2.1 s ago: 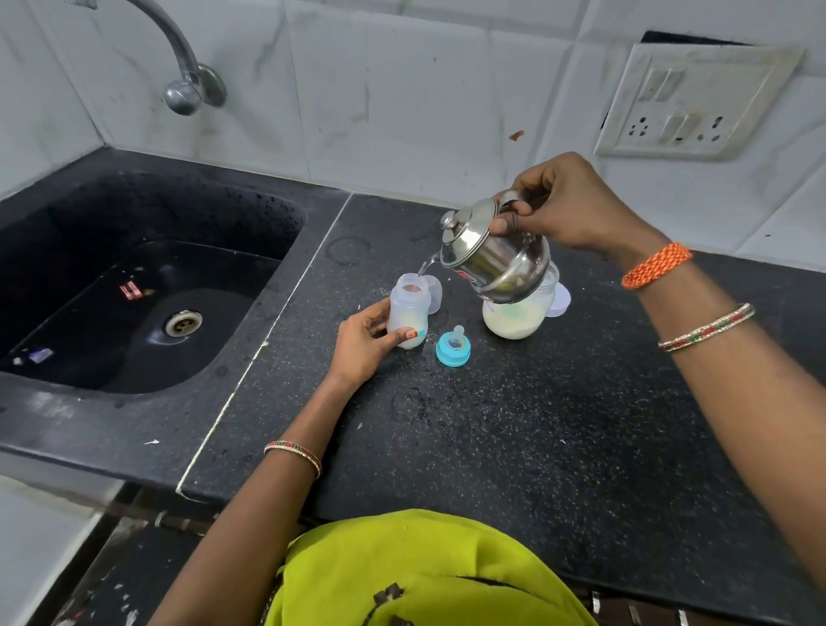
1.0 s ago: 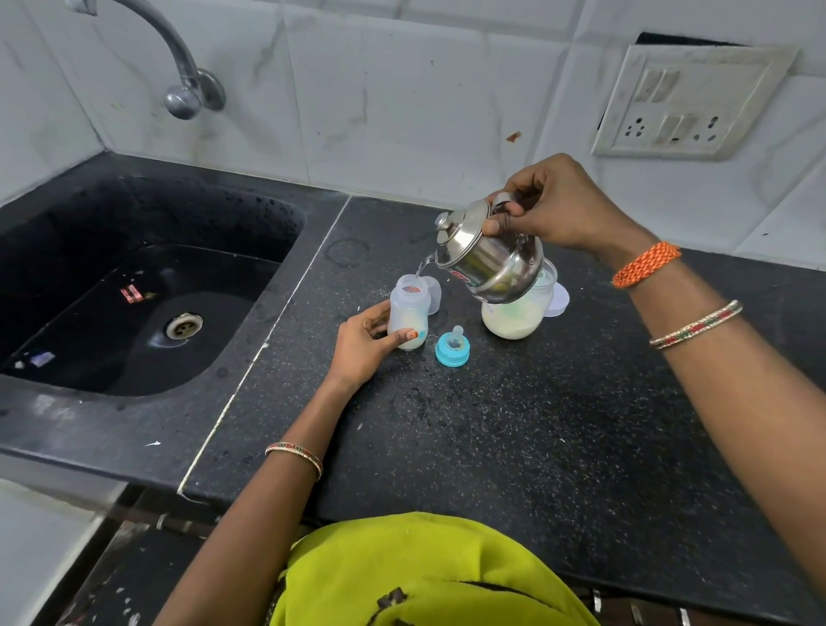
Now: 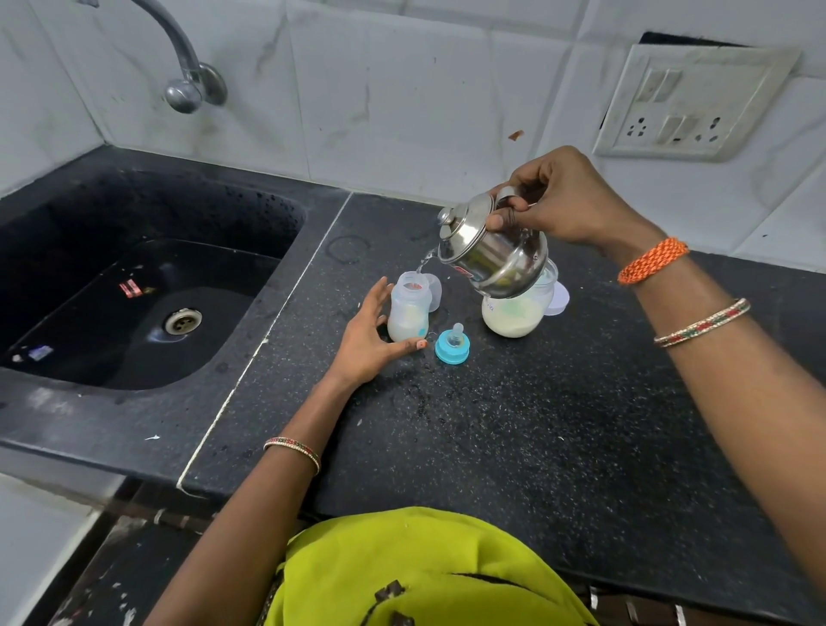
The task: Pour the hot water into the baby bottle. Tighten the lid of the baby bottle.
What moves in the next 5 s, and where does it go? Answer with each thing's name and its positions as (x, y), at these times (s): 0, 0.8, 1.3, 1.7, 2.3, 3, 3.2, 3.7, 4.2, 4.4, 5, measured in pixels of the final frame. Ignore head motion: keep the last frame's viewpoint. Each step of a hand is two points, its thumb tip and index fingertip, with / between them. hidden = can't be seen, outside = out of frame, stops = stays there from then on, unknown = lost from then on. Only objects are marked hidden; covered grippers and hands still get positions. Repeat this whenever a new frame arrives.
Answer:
small steel kettle: (494, 247) (496, 240) (495, 239) (498, 240) (496, 243) (467, 225) (471, 176) (471, 189) (462, 203) stops
left hand: (425, 344)/(385, 281) (421, 338)/(398, 290) (419, 336)/(397, 291) (418, 334)/(397, 291) (417, 331)/(395, 292) (394, 237)/(399, 223) (427, 177)/(431, 150) (455, 189)/(445, 187) (436, 201)/(432, 184) (423, 197)/(429, 182) (422, 306)/(397, 282)
right hand: (478, 221)/(526, 218) (479, 219)/(527, 210) (475, 220)/(525, 212) (478, 221)/(523, 214) (477, 222)/(526, 214) (485, 199)/(515, 207) (500, 163)/(516, 171) (488, 189)/(500, 183) (496, 186)/(502, 176) (505, 150)/(498, 143) (439, 338)/(456, 317)

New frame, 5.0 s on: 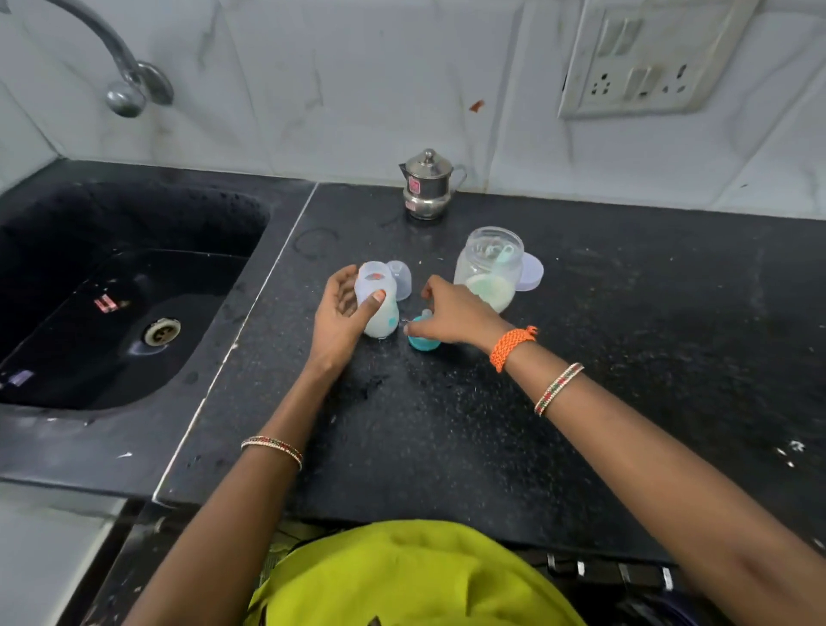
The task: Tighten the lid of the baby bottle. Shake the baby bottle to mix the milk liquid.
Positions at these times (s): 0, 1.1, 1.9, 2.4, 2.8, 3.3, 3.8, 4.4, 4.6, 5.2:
translucent baby bottle: (377, 301) (379, 307) (380, 307) (379, 310) (350, 228) (395, 226) (409, 258) (345, 296) stops
blue bottle ring with nipple: (422, 333) (370, 275) (373, 272) (371, 267) (349, 153) (400, 132) (402, 204) (346, 258) stops
clear bottle cap: (400, 279) (400, 279) (400, 279) (400, 279) (400, 279) (400, 279) (400, 279) (400, 279) (389, 282) (344, 249)
left hand: (384, 297)/(361, 274) (391, 319)/(376, 292) (390, 320)/(374, 293) (394, 319)/(381, 297) (325, 213)/(394, 222) (387, 179)/(465, 219) (421, 241)/(421, 254) (367, 289)/(337, 272) (371, 294)/(346, 279) (366, 296)/(348, 280)
right hand: (408, 327)/(426, 303) (373, 291)/(361, 262) (356, 286)/(368, 240) (351, 272)/(384, 258) (383, 166)/(367, 173) (373, 126)/(352, 159) (375, 188)/(379, 209) (395, 272)/(390, 247) (391, 289)/(382, 256) (336, 266)/(333, 236)

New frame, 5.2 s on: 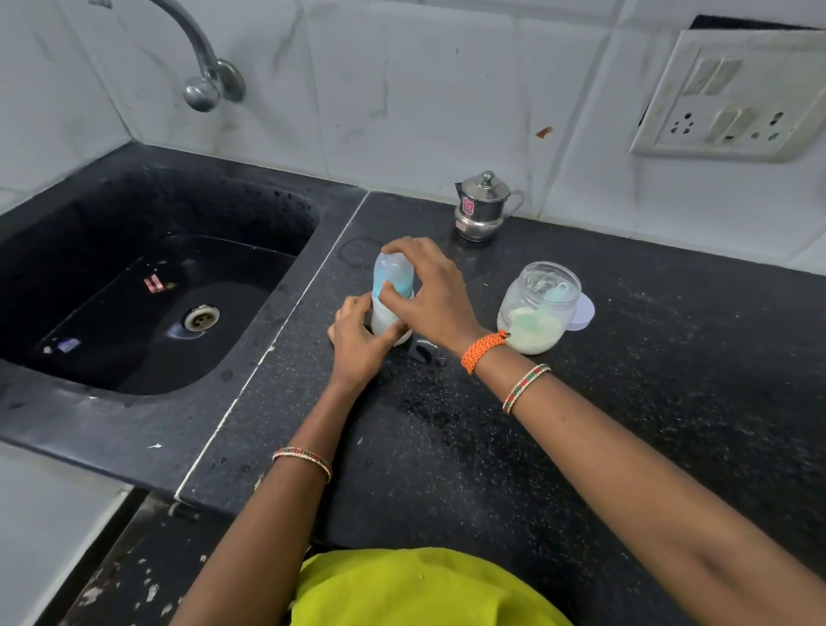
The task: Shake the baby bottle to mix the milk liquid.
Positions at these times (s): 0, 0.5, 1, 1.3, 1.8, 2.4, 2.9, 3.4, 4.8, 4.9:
translucent baby bottle: (390, 314) (383, 315) (390, 311) (408, 288) (499, 177) (512, 254) (498, 244) (602, 173) (669, 158) (540, 240)
blue bottle ring with nipple: (392, 281) (391, 288) (390, 286) (423, 247) (587, 122) (561, 199) (541, 197) (697, 155) (772, 158) (611, 181)
clear bottle cap: (394, 268) (389, 260) (391, 262) (430, 221) (640, 86) (609, 165) (586, 166) (786, 130) outside (688, 128)
left hand: (409, 318)/(391, 297) (403, 318)/(390, 285) (403, 322)/(364, 277) (381, 321)/(347, 269) (384, 325)/(380, 298) (400, 296)/(405, 282) (449, 231)/(480, 255) (413, 221)/(422, 202) (438, 221)/(452, 213) (448, 224)/(466, 215)
right hand: (385, 286)/(385, 254) (377, 271)/(384, 254) (376, 315)/(392, 251) (397, 275)/(438, 199) (513, 159)/(608, 91) (540, 220)/(588, 154) (496, 216)/(543, 175) (617, 148)/(659, 141) (711, 130)/(734, 138) (585, 190)/(623, 153)

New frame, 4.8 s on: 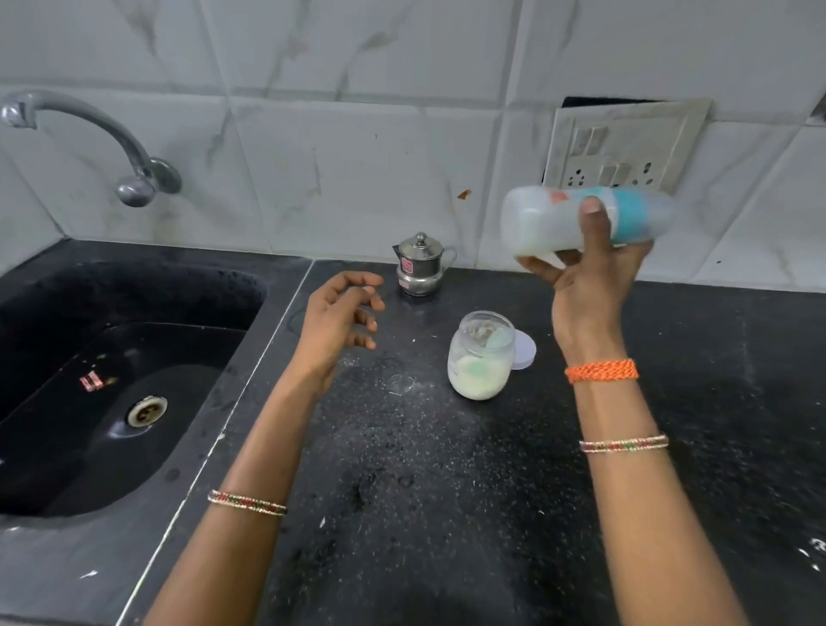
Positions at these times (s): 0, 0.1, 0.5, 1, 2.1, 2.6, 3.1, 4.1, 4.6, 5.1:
translucent baby bottle: (552, 221) (459, 302) (482, 262) (466, 297) (450, 307) (461, 296) (528, 210) (501, 219) (520, 238) (531, 222)
blue bottle ring with nipple: (627, 216) (507, 246) (549, 221) (508, 246) (487, 246) (507, 252) (594, 201) hidden hidden (558, 261)
clear bottle cap: (654, 214) (529, 223) (577, 204) (529, 226) (504, 218) (528, 231) (622, 199) hidden hidden hidden
left hand: (370, 292)/(382, 283) (380, 293)/(395, 283) (392, 262)/(411, 260) (429, 278)/(470, 319) (359, 268)/(374, 260) (383, 280)/(397, 273) (394, 281)/(411, 279) (372, 257)/(382, 238) (371, 267)/(386, 251) (376, 269)/(390, 256)
right hand: (575, 200)/(600, 200) (484, 259)/(516, 220) (506, 221)/(551, 199) (474, 272)/(544, 207) (466, 255)/(512, 204) (487, 254)/(547, 210) (558, 192)/(595, 186) (521, 206)/(502, 210) (536, 217)/(520, 222) (556, 209)/(537, 217)

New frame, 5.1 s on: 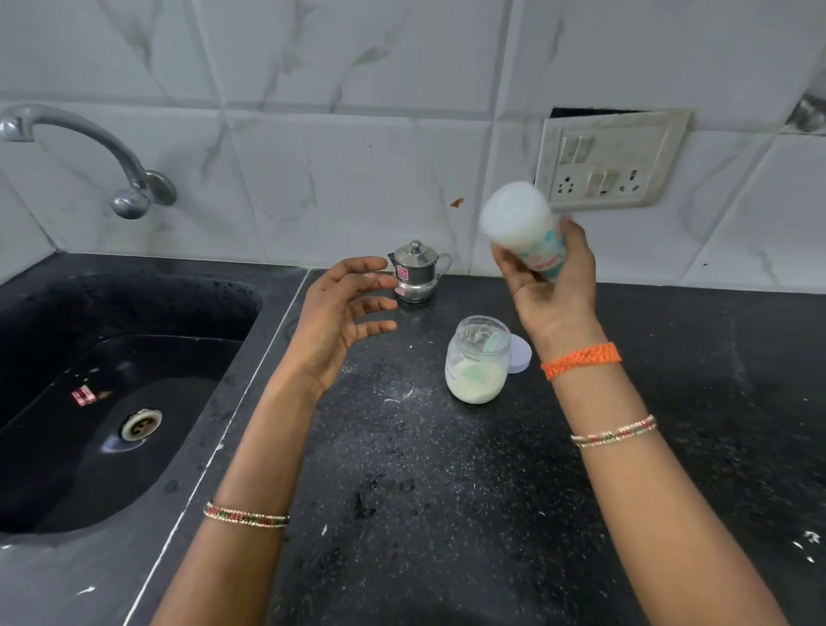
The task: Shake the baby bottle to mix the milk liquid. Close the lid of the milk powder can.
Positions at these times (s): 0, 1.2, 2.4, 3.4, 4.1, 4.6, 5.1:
translucent baby bottle: (524, 227) (502, 241) (445, 271) (384, 384) stops
blue bottle ring with nipple: (551, 265) (575, 233) (508, 221) (385, 354) stops
clear bottle cap: hidden (602, 231) (538, 198) (382, 337) stops
lavender jar lid: (518, 354) (518, 354) (518, 354) (518, 354) (518, 354) (521, 313) (484, 330)
left hand: (375, 275)/(388, 262) (388, 279)/(402, 270) (353, 314)/(361, 304) (363, 377)/(372, 373) (503, 379)/(450, 314) (491, 376)/(457, 322) (493, 375)/(458, 324)
right hand: (547, 215)/(529, 223) (536, 208)/(577, 213) (461, 238)/(494, 205) (422, 385)/(410, 354) (492, 389)/(521, 329) (510, 335)/(518, 278) (443, 324)/(489, 322)

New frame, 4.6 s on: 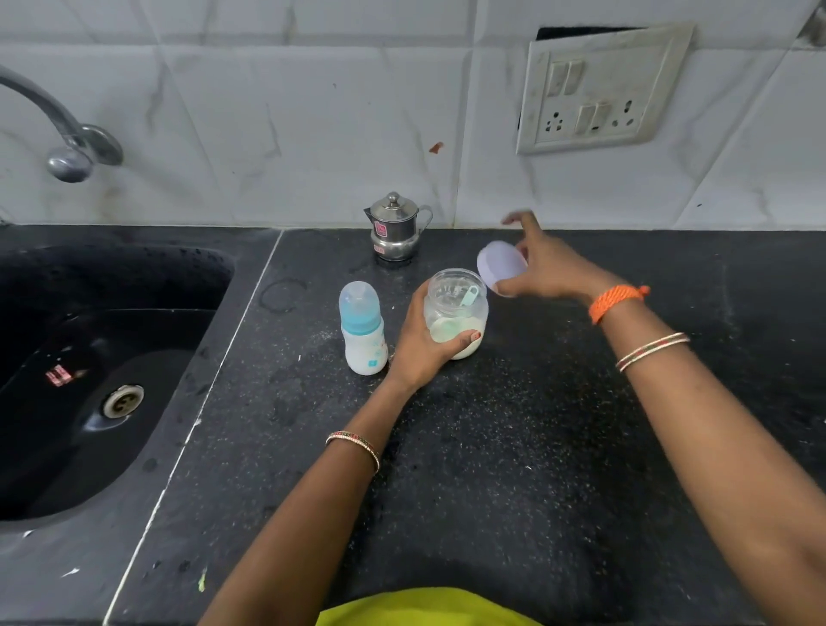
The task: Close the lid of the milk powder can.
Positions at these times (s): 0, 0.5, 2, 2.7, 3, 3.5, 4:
clear milk powder jar: (456, 314) (458, 321) (449, 326) (476, 252) (456, 225) (461, 222) (464, 226)
lavender jar lid: (502, 267) (459, 289) (449, 292) (484, 217) (474, 207) (464, 202) (461, 197)
left hand: (476, 335)/(439, 280) (478, 333)/(440, 282) (471, 338)/(433, 286) (463, 299)/(419, 256) (459, 262)/(431, 240) (456, 278)/(435, 258) (437, 200)/(442, 173)
right hand: (494, 291)/(502, 229) (422, 283)/(472, 278) (434, 315)/(428, 270) (455, 219)/(490, 219) (447, 223)/(466, 196) (481, 214)/(444, 204) (475, 216)/(439, 175)

